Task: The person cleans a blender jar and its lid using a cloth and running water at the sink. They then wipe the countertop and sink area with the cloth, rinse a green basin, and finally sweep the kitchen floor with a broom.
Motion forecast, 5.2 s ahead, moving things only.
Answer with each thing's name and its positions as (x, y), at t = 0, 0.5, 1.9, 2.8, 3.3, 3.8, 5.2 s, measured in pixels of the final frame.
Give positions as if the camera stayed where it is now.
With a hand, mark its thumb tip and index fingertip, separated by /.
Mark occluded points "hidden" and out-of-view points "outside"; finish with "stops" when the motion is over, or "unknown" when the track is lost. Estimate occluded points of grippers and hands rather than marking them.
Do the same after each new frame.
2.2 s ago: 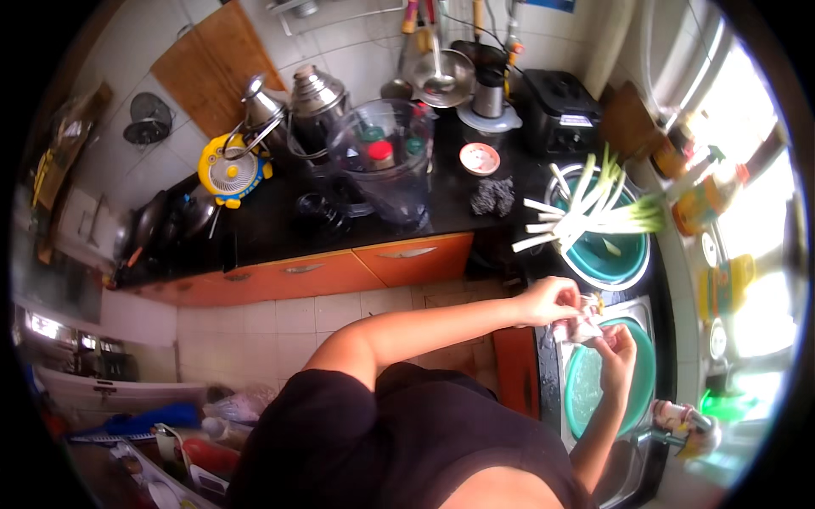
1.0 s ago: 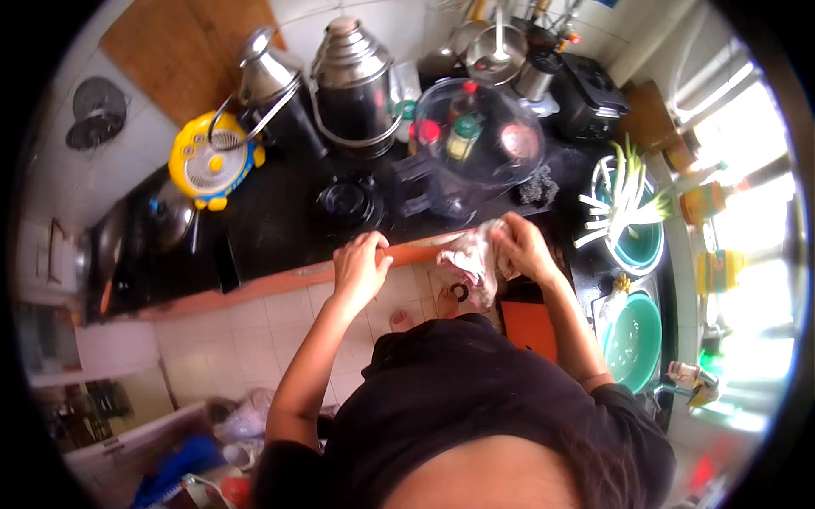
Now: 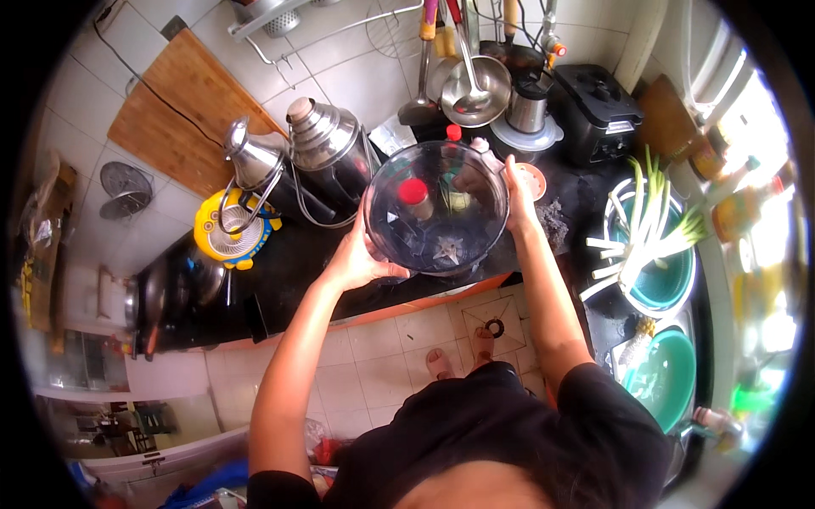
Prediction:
clear blender jar: (437, 213) (430, 215) (462, 211) (451, 200) (446, 215) (442, 220) (450, 213)
pink and white cloth: (494, 168) hidden (498, 237) (526, 194) (508, 180) (444, 202) (517, 186)
left hand: (405, 276)/(373, 186) (402, 278)/(365, 191) (431, 260)/(430, 248) (446, 252)/(439, 250) (411, 274)/(405, 224) (404, 273)/(388, 236) (422, 263)/(406, 252)
right hand: (509, 157)/(479, 163) (448, 190)/(437, 194) (454, 249)/(471, 237) (532, 191)/(515, 179) (494, 147)/(474, 151) (436, 197)/(419, 201) (516, 168)/(504, 168)

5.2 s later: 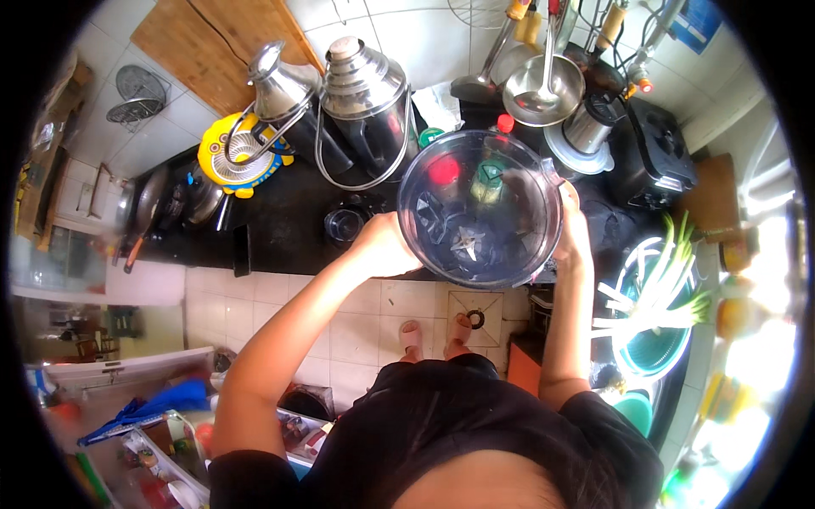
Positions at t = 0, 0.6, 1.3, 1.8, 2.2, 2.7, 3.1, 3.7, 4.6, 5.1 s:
clear blender jar: (476, 214) (483, 209) (487, 213) (495, 215) (491, 210) (494, 213) (498, 211) (499, 209) (487, 207) (489, 206)
pink and white cloth: (550, 204) (479, 182) (538, 237) (463, 141) (541, 188) (510, 203) (512, 209) (497, 184) (449, 210) (460, 244)
left hand: (429, 257)/(416, 241) (434, 250)/(422, 203) (435, 246)/(425, 188) (436, 244)/(429, 216) (429, 246)/(421, 190) (431, 249)/(424, 199) (438, 248)/(427, 199) (443, 248)/(424, 191) (430, 253)/(421, 213) (434, 246)/(432, 209)
right hand: (557, 186)/(543, 180) (506, 128)/(489, 137) (563, 259)/(515, 261) (489, 189)/(449, 175) (557, 205)/(540, 196) (502, 212)/(494, 214) (524, 223)/(526, 216) (489, 217)/(481, 211) (432, 193)/(429, 187) (445, 233)/(446, 231)

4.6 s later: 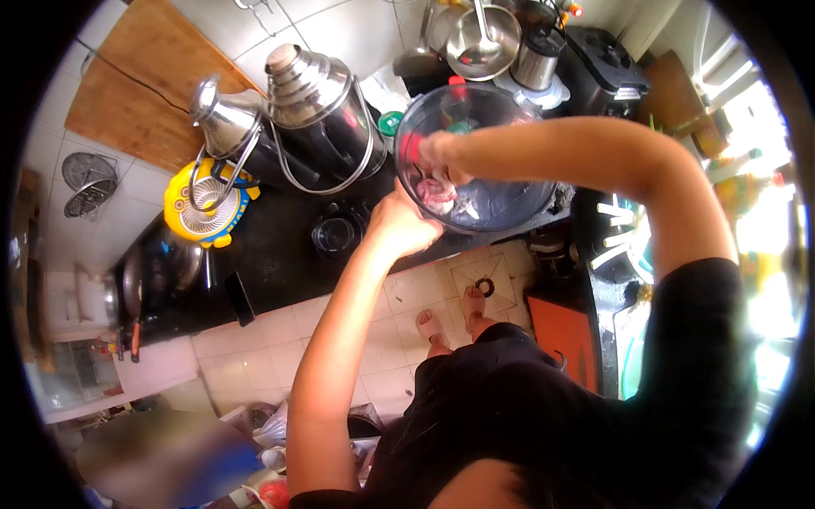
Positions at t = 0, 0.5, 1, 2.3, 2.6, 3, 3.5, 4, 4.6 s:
clear blender jar: (474, 165) (475, 164) (479, 161) (489, 178) (494, 171) (490, 170) (496, 168) (494, 163) (501, 165)
pink and white cloth: (436, 182) (457, 212) (451, 197) (460, 193) (494, 209) (521, 206) (496, 184) (507, 213) (463, 106)
left hand: (433, 228)/(410, 193) (435, 221)/(421, 185) (441, 223)/(414, 187) (444, 226)/(417, 179) (446, 226)/(410, 178) (448, 226)/(404, 175) (449, 223)/(407, 170) (460, 208)/(415, 167) (454, 218)/(420, 165)
right hand: (414, 170)/(409, 166) (439, 206)/(439, 204) (420, 185)/(418, 186) (468, 189)/(471, 192) (486, 218)/(487, 212) (514, 224)/(521, 220) (516, 188)/(521, 186) (476, 223)/(486, 225) (469, 144)/(453, 147)

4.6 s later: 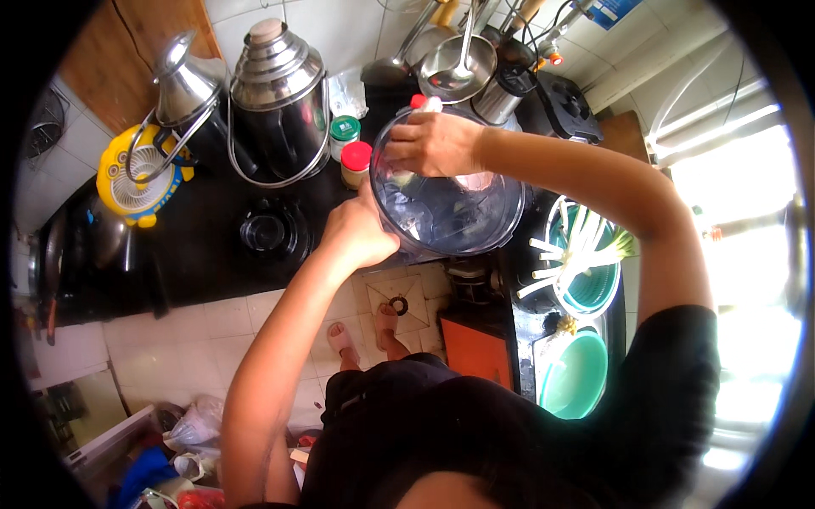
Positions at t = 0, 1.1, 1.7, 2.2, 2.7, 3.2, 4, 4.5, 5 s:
clear blender jar: (443, 188) (438, 186) (429, 183) (461, 196) (464, 200) (441, 200) (464, 212) (426, 219) (422, 228)
pink and white cloth: (420, 125) (400, 177) (446, 222) (546, 216) (431, 217) (487, 189) (423, 224) (437, 222) (458, 202)
left hand: (390, 234)/(363, 176) (385, 232)/(363, 195) (380, 228)/(390, 210) (423, 265)/(428, 165) (447, 244)/(457, 212) (398, 262)/(408, 240) (434, 274)/(447, 242) (405, 288)/(419, 252) (390, 314)/(391, 304)
right hand: (418, 163)/(401, 163) (379, 166)/(379, 169) (429, 217)/(425, 192) (576, 200)/(560, 183) (440, 211)/(432, 202) (491, 185)/(487, 167) (426, 203)/(413, 207) (446, 216)/(437, 195) (466, 186)/(445, 171)

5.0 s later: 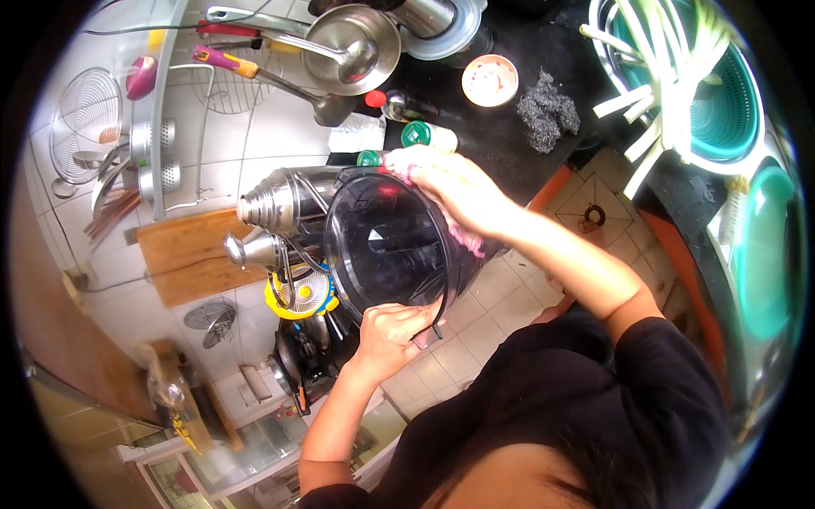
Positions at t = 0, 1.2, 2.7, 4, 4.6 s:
clear blender jar: (405, 248) (396, 248) (405, 240) (396, 240) (383, 247)
pink and white cloth: (433, 185) (462, 206) (451, 178) (451, 186) (447, 200)
left hand: (442, 323)/(437, 315) (407, 337)/(379, 265) (437, 297)/(428, 268) (436, 302)/(432, 272) (446, 295)/(443, 268)
right hand: (416, 171)/(397, 171) (458, 200)/(453, 186) (452, 191)/(449, 183) (465, 205)/(453, 196) (454, 210)/(447, 200)

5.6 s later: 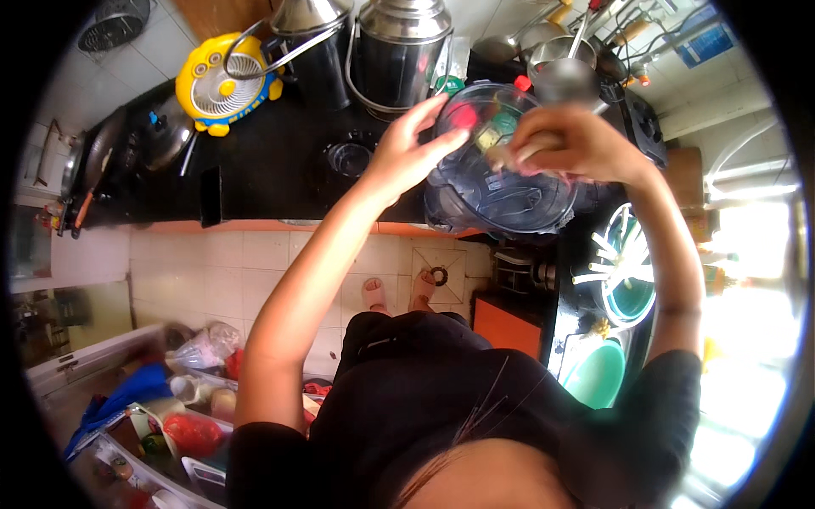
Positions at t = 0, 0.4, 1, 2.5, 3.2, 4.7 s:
pink and white cloth: (525, 153) hidden hidden (482, 174) (488, 174) (551, 171)
left hand: (464, 135)/(450, 99) (470, 127)/(479, 93) (465, 135)/(477, 92) (469, 90)/(477, 89) (480, 100)/(484, 89) (447, 204)/(433, 152)
right hand: (540, 163)/(531, 153) (482, 195)/(488, 191) (490, 180)/(487, 176) (468, 147)/(461, 151) (475, 165)/(468, 159) (544, 184)/(553, 161)

